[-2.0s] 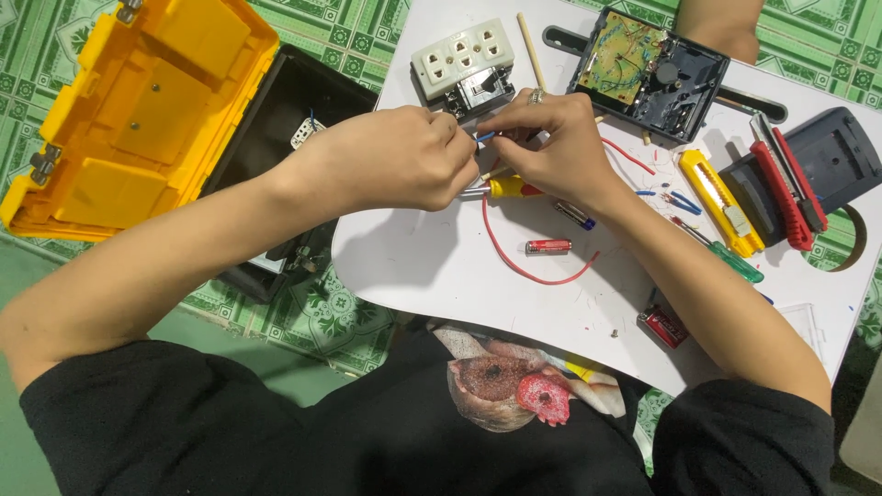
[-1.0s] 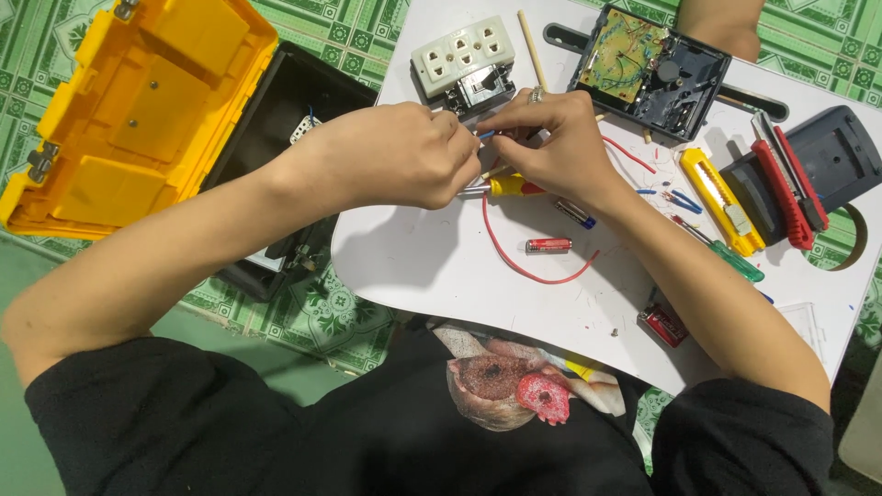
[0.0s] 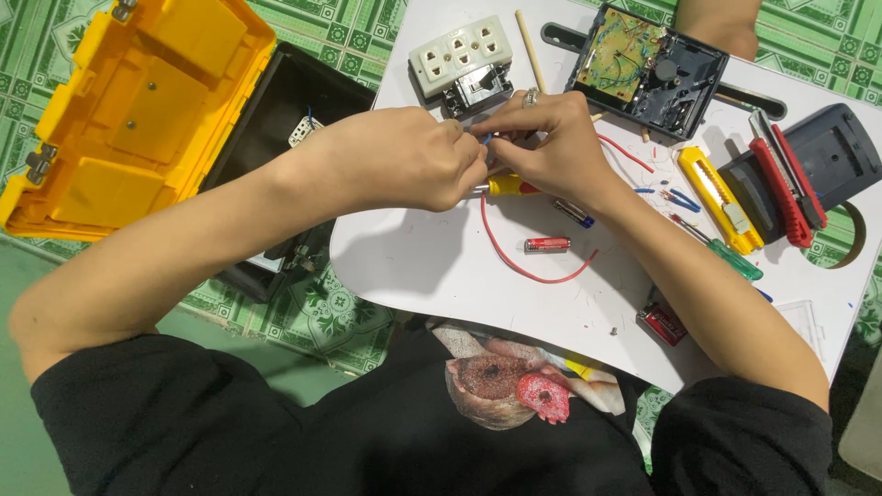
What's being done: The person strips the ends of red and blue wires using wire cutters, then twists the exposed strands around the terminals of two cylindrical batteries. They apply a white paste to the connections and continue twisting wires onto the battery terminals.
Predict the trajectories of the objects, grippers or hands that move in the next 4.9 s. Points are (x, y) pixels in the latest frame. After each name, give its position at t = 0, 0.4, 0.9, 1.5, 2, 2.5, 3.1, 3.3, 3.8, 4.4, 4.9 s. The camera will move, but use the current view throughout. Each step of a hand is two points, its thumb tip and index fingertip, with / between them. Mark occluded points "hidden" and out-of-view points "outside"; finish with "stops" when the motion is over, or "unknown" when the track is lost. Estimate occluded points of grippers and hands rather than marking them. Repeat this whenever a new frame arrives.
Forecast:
black and gold cylindrical battery with blue end: hidden hidden hidden hidden hidden (415, 121) (636, 194) (660, 182) (642, 206) (635, 204) (614, 215)
short blue wire with stripped ends: (487, 138) (486, 137) (486, 135) (485, 136) (484, 135) (464, 99) (691, 180) (738, 175) (710, 236) (624, 245) (675, 242)
short red wire with stripped ends: hidden hidden hidden hidden hidden (435, 133) (663, 232) (675, 220) (656, 240) (634, 232) (678, 220)
left hand: (451, 149)/(452, 151) (444, 143)/(445, 146) (445, 140)/(442, 147) (443, 139)/(440, 145) (441, 136)/(438, 143) (390, 124)/(431, 93) (601, 216)/(672, 175) (626, 209)/(698, 164) (616, 221)/(671, 185) (625, 231)/(653, 182) (596, 217)/(619, 205)
right hand: (496, 143)/(477, 129) (495, 142)/(476, 130) (496, 142)/(477, 128) (497, 142)/(476, 126) (496, 141)/(478, 126) (562, 109)/(526, 69) (701, 214)/(712, 181) (754, 195)/(758, 173) (732, 240)/(724, 224) (650, 233)/(648, 231) (686, 232)/(687, 222)

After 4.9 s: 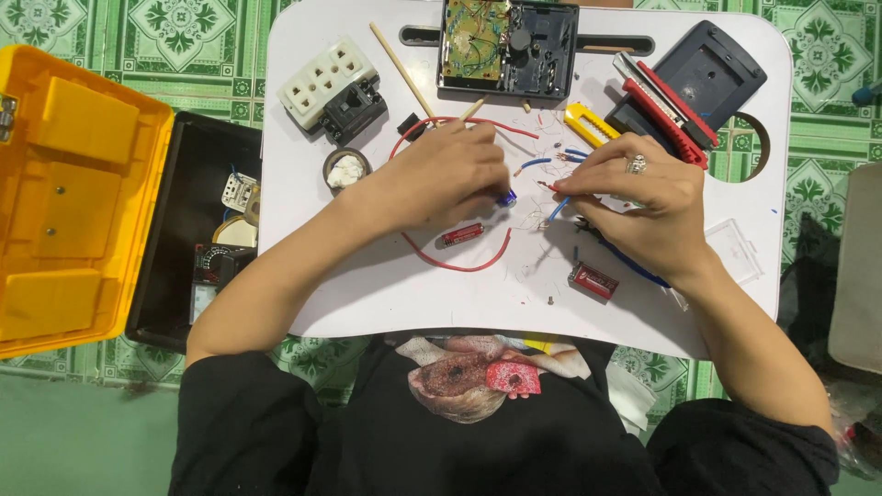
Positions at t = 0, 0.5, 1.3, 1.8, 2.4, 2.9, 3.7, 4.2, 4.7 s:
black and gold cylindrical battery with blue end: (504, 197) (531, 192) (523, 168) (522, 158) (524, 166) (532, 191) hidden hidden (507, 200)
short blue wire with stripped ends: (560, 208) (568, 211) (589, 190) (546, 202) (545, 204) (590, 239) (636, 214) (651, 221) (652, 222)
short red wire with stripped ends: (555, 186) (557, 193) (569, 159) (561, 123) (562, 132) (573, 163) (596, 192) (600, 197) (605, 195)
left hand: (489, 204)/(504, 186) (520, 192)/(557, 180) (524, 179)/(539, 147) (521, 158)/(526, 131) (522, 163)/(529, 141) (537, 190)/(535, 154) (544, 201)/(556, 187) (541, 193)/(550, 186) (537, 192)/(547, 188)
right hand: (568, 194)/(561, 186) (565, 204)/(563, 193) (591, 162)/(597, 171) (567, 190)/(562, 197) (570, 195)/(560, 196) (573, 228)/(556, 226) (565, 194)/(564, 180) (571, 203)/(571, 185) (572, 200)/(571, 186)

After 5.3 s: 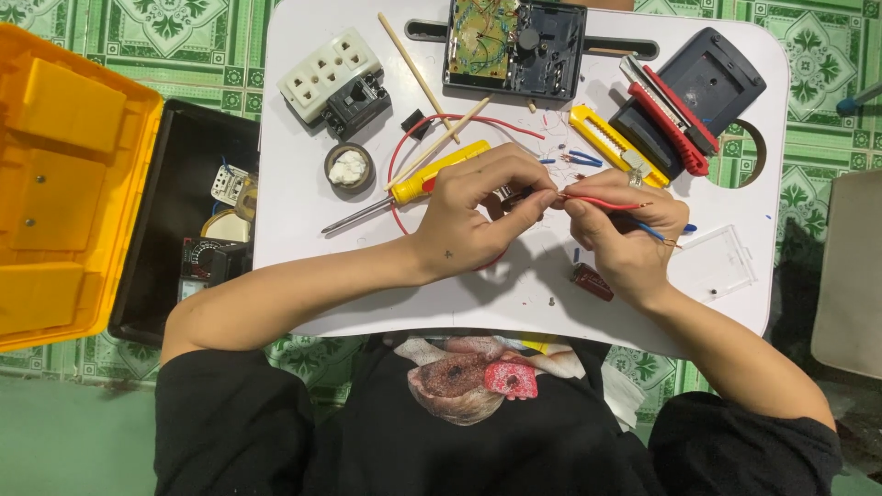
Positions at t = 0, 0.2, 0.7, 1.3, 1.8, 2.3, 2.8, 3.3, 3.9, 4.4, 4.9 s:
black and gold cylindrical battery with blue end: (515, 198) (520, 188) (506, 210) (499, 175) (517, 171) (538, 168) (548, 179) (526, 183) hidden hidden (525, 206)
short blue wire with stripped ends: (649, 231) (647, 220) (604, 235) (602, 224) (603, 239) (655, 215) (657, 214) (652, 213) (636, 220) (623, 222) (626, 217)
short red wire with stripped ends: (605, 204) (601, 193) (552, 200) (557, 189) (567, 198) (613, 169) (613, 169) (616, 177) (606, 188) stops
left hand: (548, 191)/(554, 193) (547, 187)/(550, 181) (536, 216)/(520, 225) (529, 210)/(520, 207) (531, 193)/(524, 196) (530, 171)/(562, 147) (539, 180)/(573, 166) (554, 184)/(559, 177) (549, 188)/(554, 192) (548, 188)/(546, 194) (556, 199)/(545, 207)
right hand: (572, 204)/(567, 191) (566, 195)/(567, 187) (547, 210)/(549, 215) (549, 211)/(551, 220) (549, 204)/(548, 205) (604, 173)/(585, 171) (606, 180)/(587, 174) (596, 183)/(584, 173) (567, 194)/(569, 183) (559, 194)/(558, 196) (568, 189)/(565, 202)

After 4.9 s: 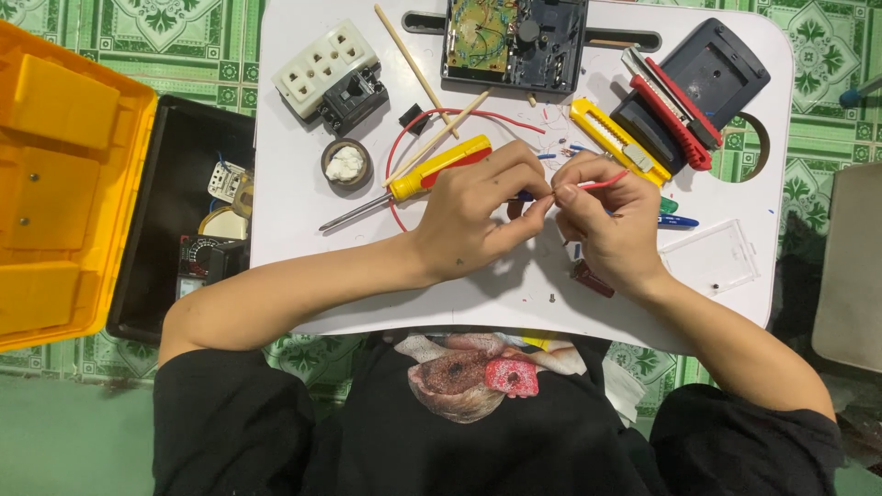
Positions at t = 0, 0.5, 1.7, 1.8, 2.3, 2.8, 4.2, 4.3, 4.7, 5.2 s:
black and gold cylindrical battery with blue end: (518, 203) (495, 182) (508, 192) (508, 192) (507, 192) (505, 192) (534, 173) (540, 176) (538, 179) hidden
short blue wire with stripped ends: (622, 211) (626, 206) (620, 209) (610, 209) (615, 209) (621, 208) (667, 189) (658, 193) (646, 194) (646, 198)
short red wire with stripped ends: (595, 185) (600, 180) (584, 169) (583, 173) (575, 187) (577, 167) (611, 161) (602, 166) (592, 164) (597, 161)
left hand: (550, 195)/(539, 203) (547, 184)/(549, 182) (544, 188)/(545, 192) (547, 190)/(544, 193) (554, 201)/(542, 201) (547, 195)/(540, 201) (548, 179)/(565, 138) (552, 188)/(564, 144) (552, 180)/(568, 161) (547, 178)/(567, 175)
right hand: (563, 183)/(560, 197) (566, 183)/(563, 177) (555, 194)/(564, 188) (551, 194)/(558, 192) (551, 196)/(558, 200) (562, 200)/(565, 193) (605, 175)/(589, 166) (596, 183)/(582, 173) (587, 181)/(574, 166) (582, 177)/(567, 163)

